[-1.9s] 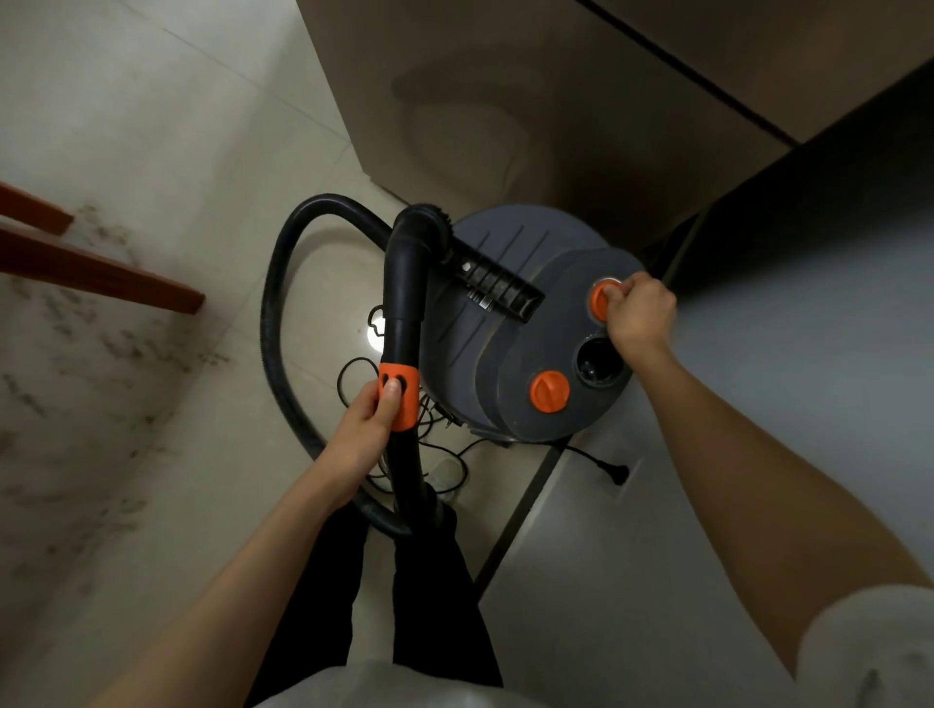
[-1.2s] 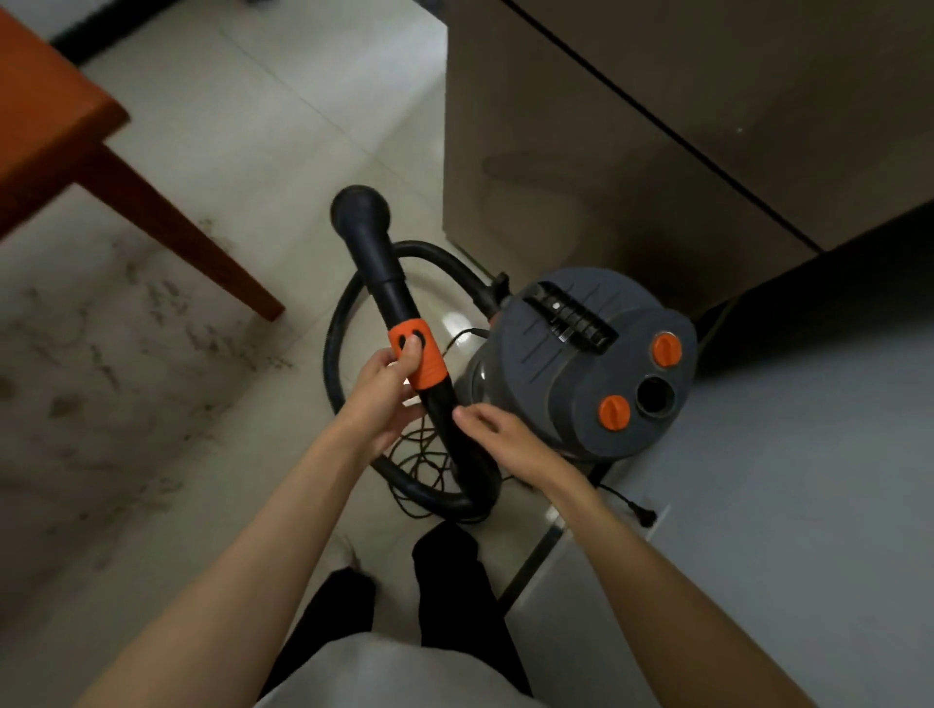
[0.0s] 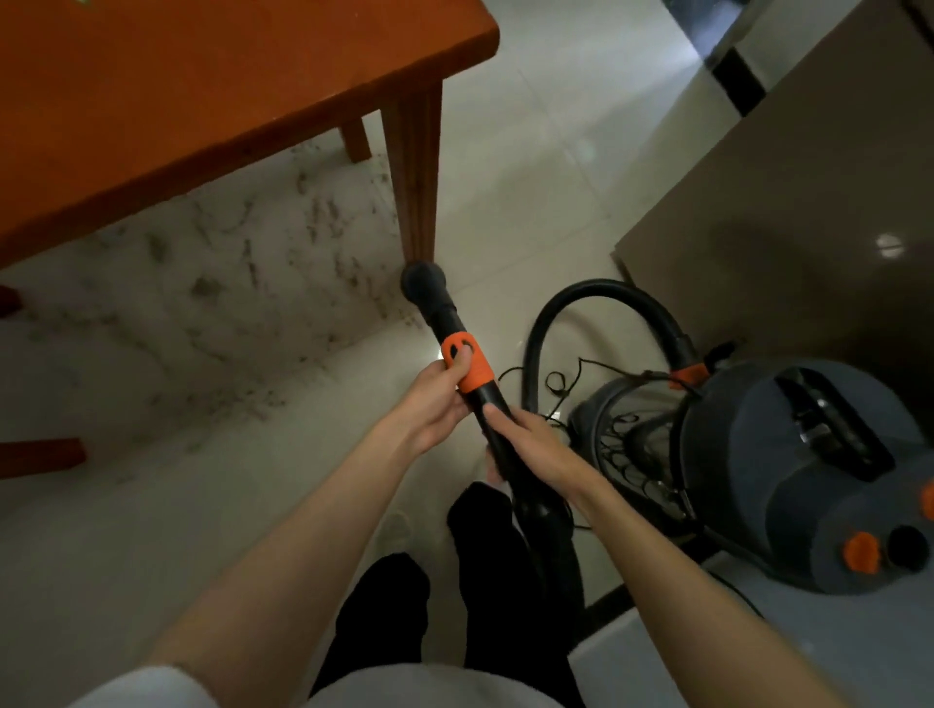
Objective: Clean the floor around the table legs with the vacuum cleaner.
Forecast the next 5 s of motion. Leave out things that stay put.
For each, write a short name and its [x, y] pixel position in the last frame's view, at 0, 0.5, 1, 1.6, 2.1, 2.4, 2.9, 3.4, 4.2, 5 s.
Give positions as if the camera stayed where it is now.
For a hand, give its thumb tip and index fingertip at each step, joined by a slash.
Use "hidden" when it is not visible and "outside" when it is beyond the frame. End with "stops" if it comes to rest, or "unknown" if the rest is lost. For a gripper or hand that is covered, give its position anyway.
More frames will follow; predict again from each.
black vacuum hose with orange-collared handle and brush nozzle: [474, 374] [445, 324] [450, 334] [446, 345] [445, 346] [448, 348] [461, 366] [457, 368] [461, 365] [480, 404]
left hand: [469, 349]/[479, 361] [439, 310]/[446, 318] [447, 323]/[454, 334] [435, 332]/[447, 335] [430, 331]/[445, 334] [435, 331]/[449, 334] [454, 349]/[464, 359] [449, 350]/[456, 360] [452, 349]/[461, 355] [467, 387]/[477, 391]
right hand: [481, 406]/[487, 437] [444, 336]/[459, 350] [448, 340]/[452, 353] [444, 352]/[450, 361] [443, 355]/[449, 365] [446, 357]/[452, 367] [458, 362]/[465, 380] [455, 364]/[460, 383] [458, 362]/[460, 379] [474, 400]/[478, 417]

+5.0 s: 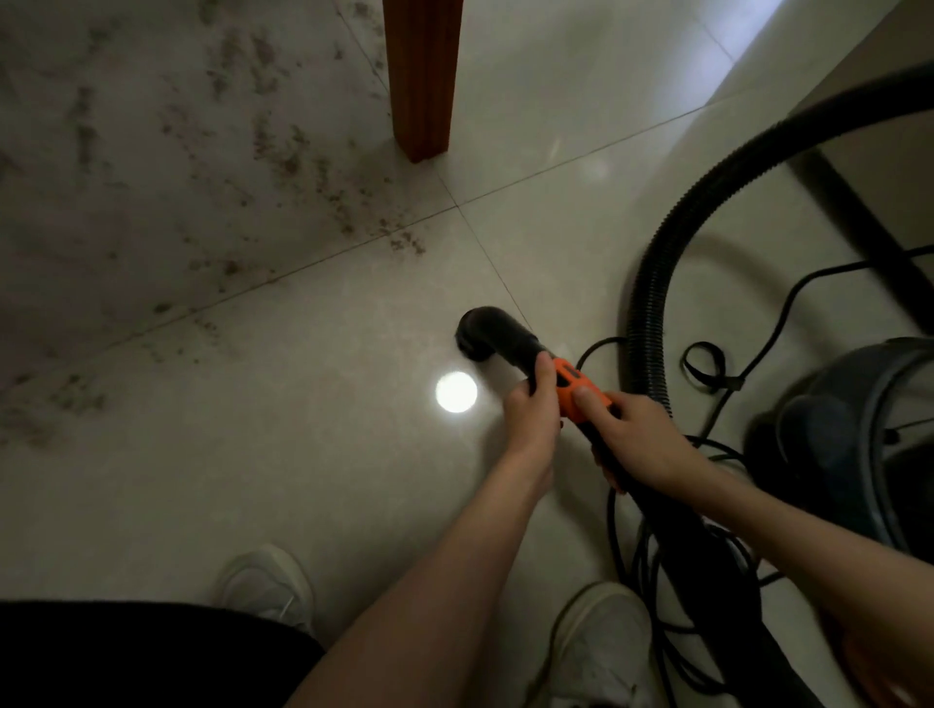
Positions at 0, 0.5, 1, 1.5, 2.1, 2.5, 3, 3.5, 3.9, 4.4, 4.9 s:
black vacuum hose with orange-collared handle and brush nozzle: [581, 397] [600, 424] [612, 351] [587, 307] [592, 263] [519, 265] [489, 257] [467, 320] [437, 319] [422, 281] [384, 266]
left hand: [545, 355]/[564, 371] [563, 386]/[578, 398] [586, 312]/[595, 343] [568, 280]/[581, 303] [579, 231]/[600, 251] [509, 232]/[523, 258] [468, 224]/[484, 248] [435, 279]/[467, 301] [403, 283]/[437, 300] [393, 246]/[423, 272] [354, 234]/[384, 256]
right hand: [571, 384]/[581, 434] [596, 410]/[606, 455] [602, 341]/[608, 394] [586, 293]/[590, 350] [587, 247]/[578, 297] [517, 248]/[515, 300] [477, 273]/[489, 307] [467, 358]/[483, 376] [438, 361]/[457, 372] [429, 331]/[449, 350] [392, 313]/[421, 327]

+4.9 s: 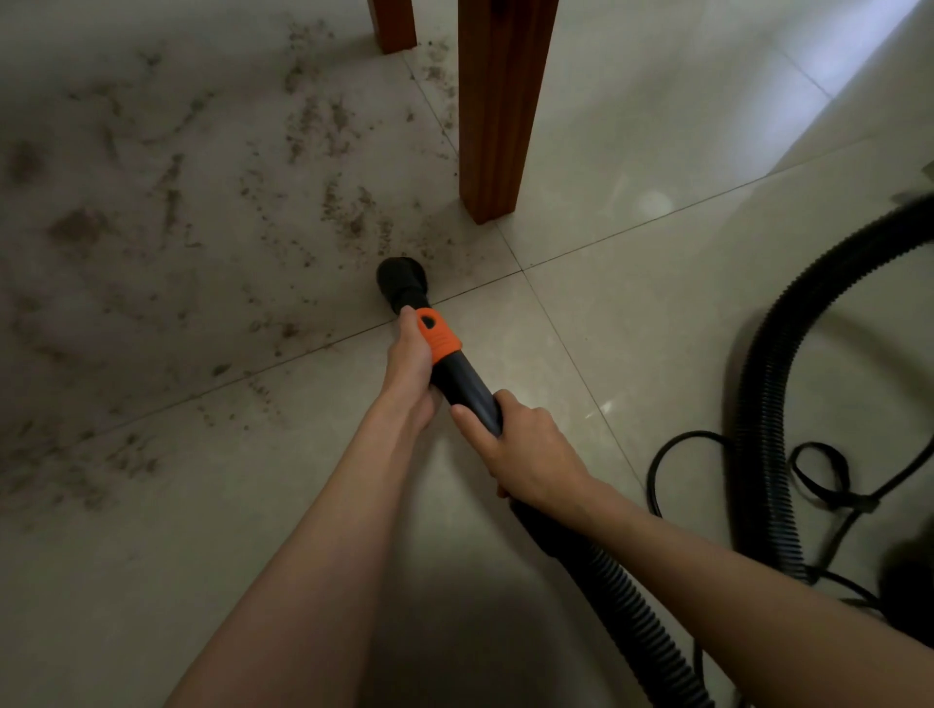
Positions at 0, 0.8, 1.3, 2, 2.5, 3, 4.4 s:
black vacuum hose with orange-collared handle and brush nozzle: [442, 345] [494, 323] [400, 316] [476, 291] [446, 267] [443, 231] [317, 286]
left hand: [412, 307]/[443, 330] [468, 286]/[496, 312] [371, 283]/[408, 308] [453, 256]/[479, 284] [423, 233]/[458, 264] [428, 205]/[455, 235] [301, 255]/[340, 279]
right hand: [448, 404]/[478, 414] [492, 382]/[516, 403] [403, 372]/[441, 385] [467, 348]/[499, 365] [437, 320]/[473, 338] [429, 274]/[456, 303] [310, 338]/[352, 359]

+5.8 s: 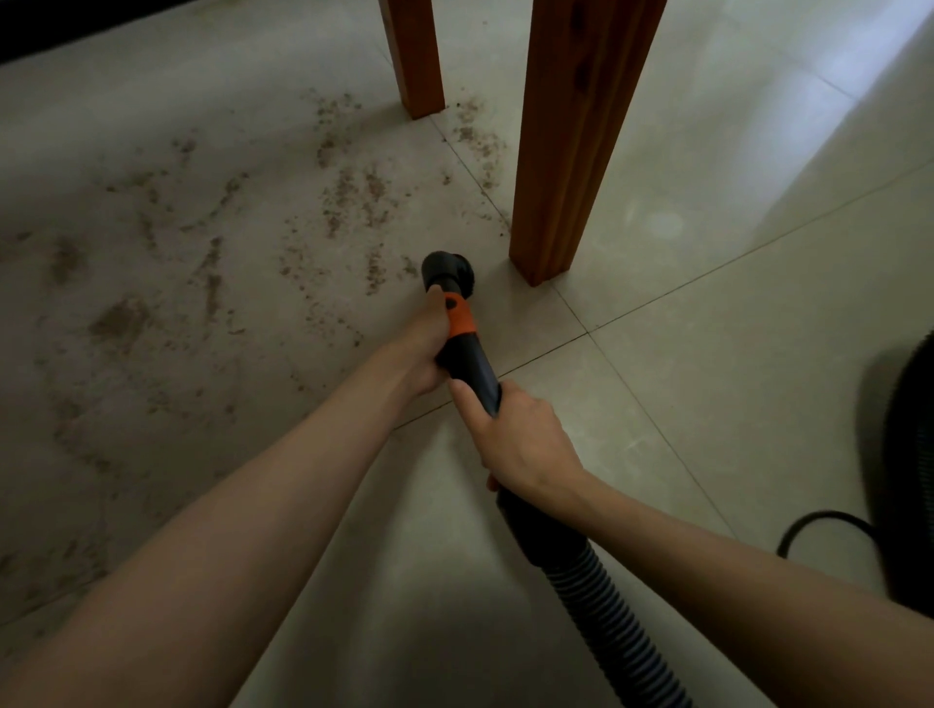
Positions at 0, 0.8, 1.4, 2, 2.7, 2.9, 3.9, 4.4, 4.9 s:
black vacuum hose with orange-collared handle and brush nozzle: [460, 323] [450, 360] [535, 371] [378, 349] [351, 281] [352, 290] [401, 285] [403, 307] [461, 386]
left hand: [445, 286]/[472, 315] [431, 323]/[460, 351] [514, 331]/[536, 362] [357, 314]/[396, 341] [333, 251]/[372, 286] [331, 264]/[372, 294] [380, 256]/[415, 283] [379, 274]/[411, 300] [429, 347]/[465, 369]
right hand: [447, 379]/[474, 406] [441, 422]/[469, 452] [525, 438]/[548, 471] [369, 408]/[412, 435] [333, 331]/[371, 358] [336, 342]/[371, 370] [391, 333]/[418, 365] [392, 357]/[417, 389] [458, 453]/[485, 469]

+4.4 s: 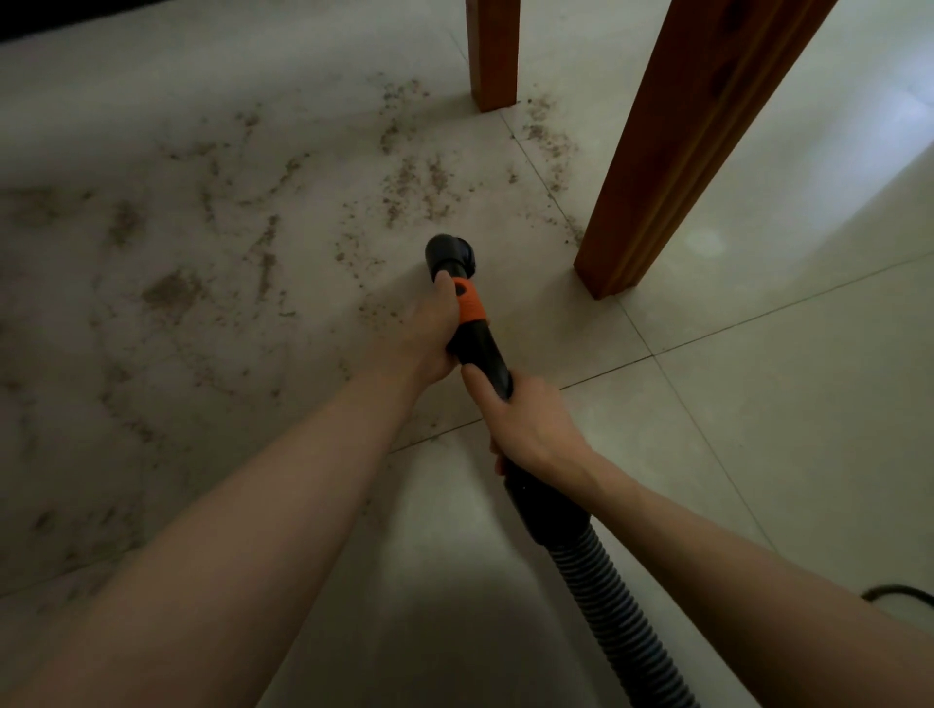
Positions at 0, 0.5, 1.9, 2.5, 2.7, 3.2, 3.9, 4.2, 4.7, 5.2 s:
black vacuum hose with orange-collared handle and brush nozzle: [470, 309] [526, 400] [532, 503] [521, 554] [524, 548] [523, 530] [461, 512] [437, 540] [368, 564] [316, 572]
left hand: [447, 272]/[472, 301] [493, 355]/[525, 381] [487, 463]/[513, 471] [465, 515]/[499, 519] [470, 507]/[506, 513] [469, 488]/[505, 496] [408, 470]/[454, 480] [380, 506]/[428, 510] [312, 540]/[365, 537] [283, 531]/[327, 544]
right hand: [460, 363]/[480, 399] [524, 475]/[547, 493] [553, 554]/[580, 602] [547, 601]/[592, 654] [546, 603]/[595, 654] [544, 582]/[585, 637] [472, 560]/[507, 614] [447, 588]/[487, 639] [377, 615]/[426, 644] [310, 653]/[362, 650]

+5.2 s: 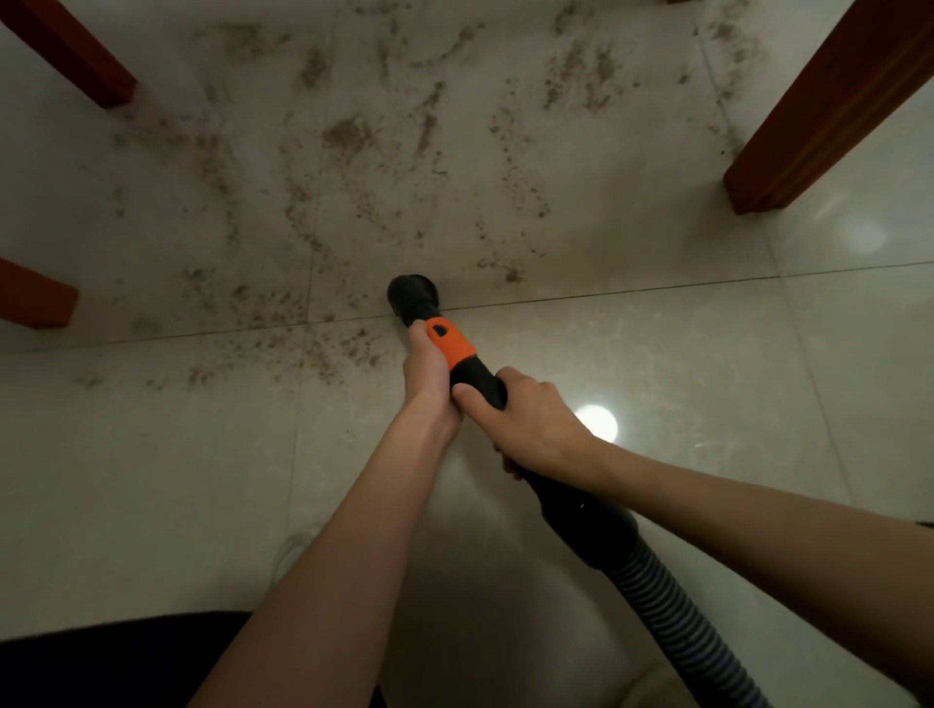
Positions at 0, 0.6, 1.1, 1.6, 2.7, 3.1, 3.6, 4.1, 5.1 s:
black vacuum hose with orange-collared handle and brush nozzle: [455, 347] [480, 338] [525, 327] [528, 290] [546, 247] [521, 238] [479, 233] [517, 200] [534, 235]
left hand: [430, 320]/[458, 340] [456, 306]/[484, 331] [510, 295]/[532, 323] [507, 259]/[529, 291] [524, 217]/[552, 249] [505, 211]/[528, 237] [457, 204]/[488, 228] [504, 173]/[526, 200] [520, 207]/[537, 234]
right hand: [454, 384]/[482, 404] [471, 369]/[489, 396] [519, 354]/[530, 389] [519, 312]/[529, 350] [533, 267]/[544, 309] [510, 256]/[519, 294] [473, 250]/[484, 283] [508, 214]/[517, 250] [523, 252]/[528, 291]

